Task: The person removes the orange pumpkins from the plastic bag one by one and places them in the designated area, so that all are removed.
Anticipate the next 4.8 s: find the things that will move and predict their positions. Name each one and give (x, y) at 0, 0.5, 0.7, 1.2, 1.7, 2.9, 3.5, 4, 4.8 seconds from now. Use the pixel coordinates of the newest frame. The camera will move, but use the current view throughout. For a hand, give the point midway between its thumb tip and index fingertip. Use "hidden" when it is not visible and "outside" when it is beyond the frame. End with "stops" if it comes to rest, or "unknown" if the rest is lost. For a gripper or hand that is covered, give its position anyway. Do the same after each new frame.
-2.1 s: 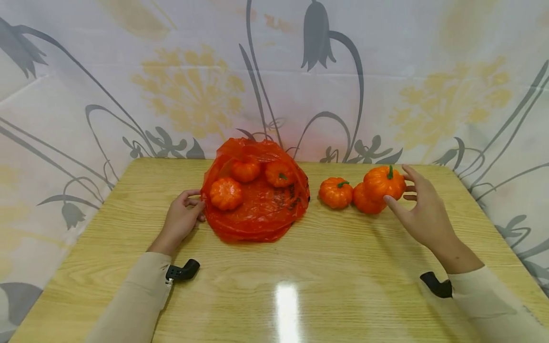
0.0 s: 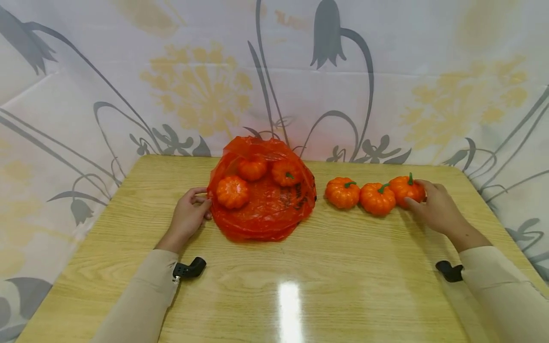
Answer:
right hand: (411, 189) (410, 178) (389, 179) (333, 193) (287, 199) (236, 187) (228, 187) (229, 191) (236, 194)

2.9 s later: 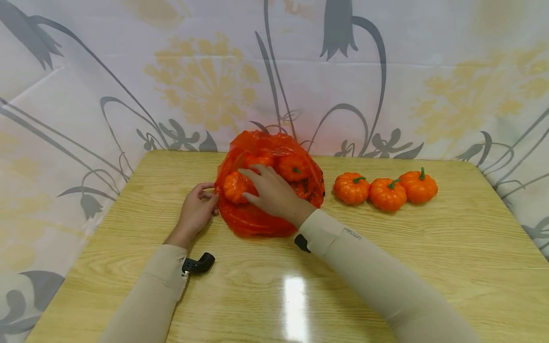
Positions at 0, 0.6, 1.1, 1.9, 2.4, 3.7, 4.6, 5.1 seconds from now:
small orange pumpkin: (238, 188) (235, 188) (234, 190) (245, 191) (252, 198) (280, 186) (317, 194) (339, 198)
right hand: (243, 183) (235, 183) (236, 187) (244, 190) (258, 199) (285, 188) (320, 197) (342, 202)

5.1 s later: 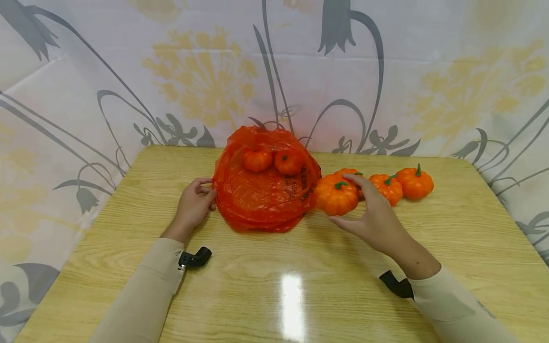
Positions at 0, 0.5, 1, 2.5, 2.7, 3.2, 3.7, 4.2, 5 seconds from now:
small orange pumpkin: (336, 194) (343, 196) (342, 202) (342, 212) stops
right hand: (339, 198) (347, 199) (345, 205) (346, 214) (347, 214) (347, 214) (347, 209) (328, 204) (287, 175)

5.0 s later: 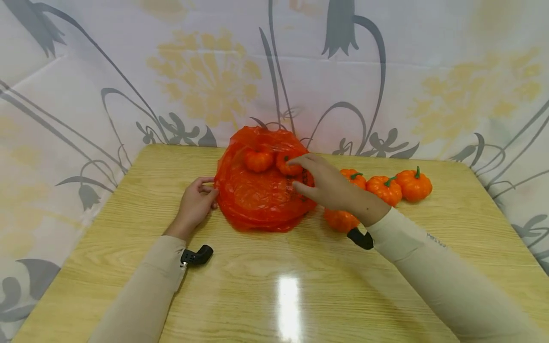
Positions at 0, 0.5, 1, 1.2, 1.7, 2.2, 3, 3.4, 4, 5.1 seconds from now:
small orange pumpkin: (290, 163) (290, 160) (292, 162) (291, 163) (290, 165) (291, 168) (288, 172) (288, 173) (289, 174) (304, 179)
right hand: (290, 175) (286, 151) (295, 149) (295, 152) (293, 160) (293, 166) (289, 171) (290, 169) (291, 170) (308, 178)

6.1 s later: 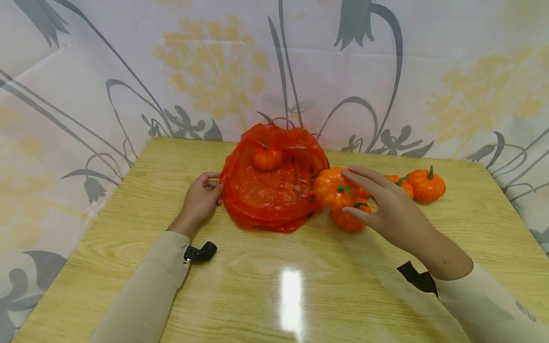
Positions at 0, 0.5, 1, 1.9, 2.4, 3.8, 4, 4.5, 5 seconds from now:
small orange pumpkin: (335, 190) (355, 198) (379, 202) (395, 199) (395, 207) (397, 220) stops
right hand: (346, 193) (366, 203) (382, 206) (397, 202) (399, 205) (397, 219) stops

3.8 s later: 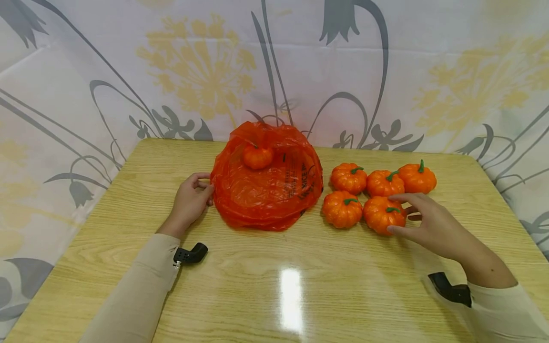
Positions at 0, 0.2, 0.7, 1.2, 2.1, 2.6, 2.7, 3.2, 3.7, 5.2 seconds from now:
right hand: (389, 215) (389, 215) (388, 212) (387, 212) (386, 203) (307, 184) (295, 180) (266, 161) (258, 154) (257, 156)

